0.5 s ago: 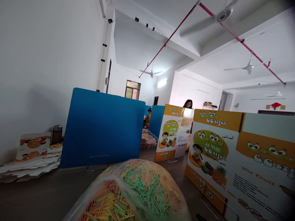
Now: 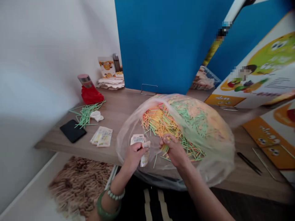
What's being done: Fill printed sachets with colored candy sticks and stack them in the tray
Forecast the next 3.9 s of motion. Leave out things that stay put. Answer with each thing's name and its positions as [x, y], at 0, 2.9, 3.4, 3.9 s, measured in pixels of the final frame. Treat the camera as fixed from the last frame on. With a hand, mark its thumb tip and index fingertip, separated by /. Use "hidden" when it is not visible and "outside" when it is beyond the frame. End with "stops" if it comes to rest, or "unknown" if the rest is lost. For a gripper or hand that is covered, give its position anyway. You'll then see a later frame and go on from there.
printed sachet: [145, 153] [147, 149] [111, 134] [107, 132]
left hand: [149, 146]/[145, 152] [147, 155]/[150, 151] [111, 134]/[115, 132] [108, 133]/[109, 129]
right hand: [162, 138]/[163, 139] [144, 157]/[143, 159] [143, 146]/[141, 146] [145, 143]/[145, 137]

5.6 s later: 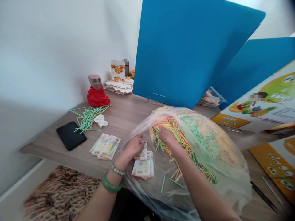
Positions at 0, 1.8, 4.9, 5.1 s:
printed sachet: [142, 150] [186, 217] [189, 186] [180, 182]
left hand: [141, 145]/[142, 149] [167, 187]/[170, 186] [165, 160]/[160, 157] [163, 169]/[159, 161]
right hand: [159, 131]/[159, 131] [177, 159]/[173, 158] [177, 165]/[173, 165] [171, 170]/[167, 167]

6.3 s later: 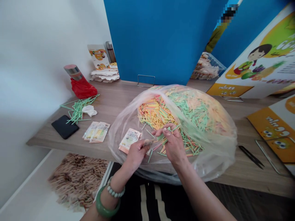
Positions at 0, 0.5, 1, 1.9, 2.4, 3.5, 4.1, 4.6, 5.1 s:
printed sachet: [147, 145] [149, 146] [150, 149] [151, 149] [150, 150] [132, 145] [105, 151] [105, 129] [102, 133]
bunch of mostly green candy sticks: [162, 138] [163, 134] [154, 138] [152, 143] [150, 147] hidden hidden hidden hidden
left hand: [151, 146]/[151, 148] [154, 149]/[149, 152] [154, 148]/[151, 150] [151, 141]/[156, 143] [150, 141]/[153, 144] [132, 147]/[134, 143] [105, 149]/[109, 146] [104, 125]/[105, 124] [120, 146]/[123, 145]
right hand: [164, 128]/[165, 129] [165, 125]/[164, 128] [156, 131]/[156, 135] [160, 129]/[151, 127] [154, 131]/[146, 134] [137, 150]/[136, 155] [130, 150]/[126, 152] [128, 144]/[130, 141] [129, 143]/[129, 143]

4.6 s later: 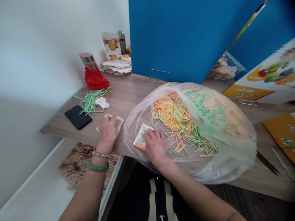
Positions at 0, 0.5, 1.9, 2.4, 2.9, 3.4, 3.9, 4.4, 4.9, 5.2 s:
printed sachet: [143, 136] [143, 137] [168, 172] [173, 162] [172, 160] [187, 161] [183, 166] [174, 174] [176, 174] [176, 173]
left hand: [117, 119]/[118, 118] [137, 141]/[138, 140] [166, 169]/[162, 177] [168, 155]/[168, 160] [166, 153]/[166, 158] [181, 161]/[180, 165] [178, 166]/[175, 170] [176, 166]/[170, 167] unknown
right hand: [143, 140]/[143, 137] [143, 139]/[143, 139] [167, 150]/[166, 150] [164, 135]/[163, 134] [179, 147]/[175, 144] [179, 150]/[178, 148] [177, 133]/[175, 129] [173, 128]/[171, 127] [178, 125]/[176, 125] [190, 117]/[184, 117]

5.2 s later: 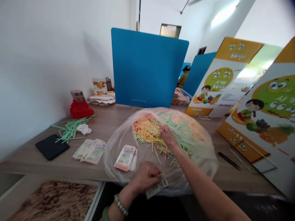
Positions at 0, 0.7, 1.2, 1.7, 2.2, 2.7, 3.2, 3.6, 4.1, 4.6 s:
printed sachet: [157, 185] [158, 186] [158, 185] [157, 179] [154, 167] [152, 156] [148, 159] [159, 159] [148, 159] [151, 158]
bunch of mostly orange candy sticks: hidden [155, 147] [153, 150] [157, 147] [152, 151] [163, 144] [159, 148] [158, 149] [157, 150] [157, 153]
left hand: [162, 179]/[157, 186] [161, 179]/[163, 184] [160, 179]/[157, 186] [157, 173]/[158, 177] [150, 158]/[153, 161] [155, 150]/[154, 152] [151, 153]/[152, 153] [160, 156]/[162, 156] [153, 155]/[151, 149] [151, 154]/[153, 157]
right hand: [163, 131]/[160, 132] [156, 150]/[159, 152] [154, 147]/[154, 147] [156, 146]/[156, 147] [152, 154]/[148, 147] [162, 141]/[162, 143] [156, 148]/[155, 143] [154, 151]/[153, 150] [158, 150]/[156, 150] [155, 156]/[153, 158]

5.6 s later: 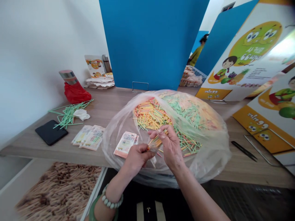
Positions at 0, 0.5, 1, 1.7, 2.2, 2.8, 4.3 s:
printed sachet: [151, 155] [150, 156] [158, 149] [157, 151] [156, 153] [147, 142] [94, 136]
bunch of mostly orange candy sticks: [157, 139] [154, 146] [157, 137] [158, 141] [158, 139] hidden hidden
left hand: [157, 152]/[151, 157] [158, 151]/[152, 157] [159, 138]/[162, 139] [163, 148]/[162, 147] [162, 148]/[162, 145] [152, 140]/[151, 132] [90, 127]/[89, 123]
right hand: [159, 130]/[159, 134] [152, 139]/[153, 143] [160, 132]/[157, 130] [159, 133]/[157, 134] [162, 129]/[159, 131] [161, 136]/[159, 131] [126, 148]/[126, 152]

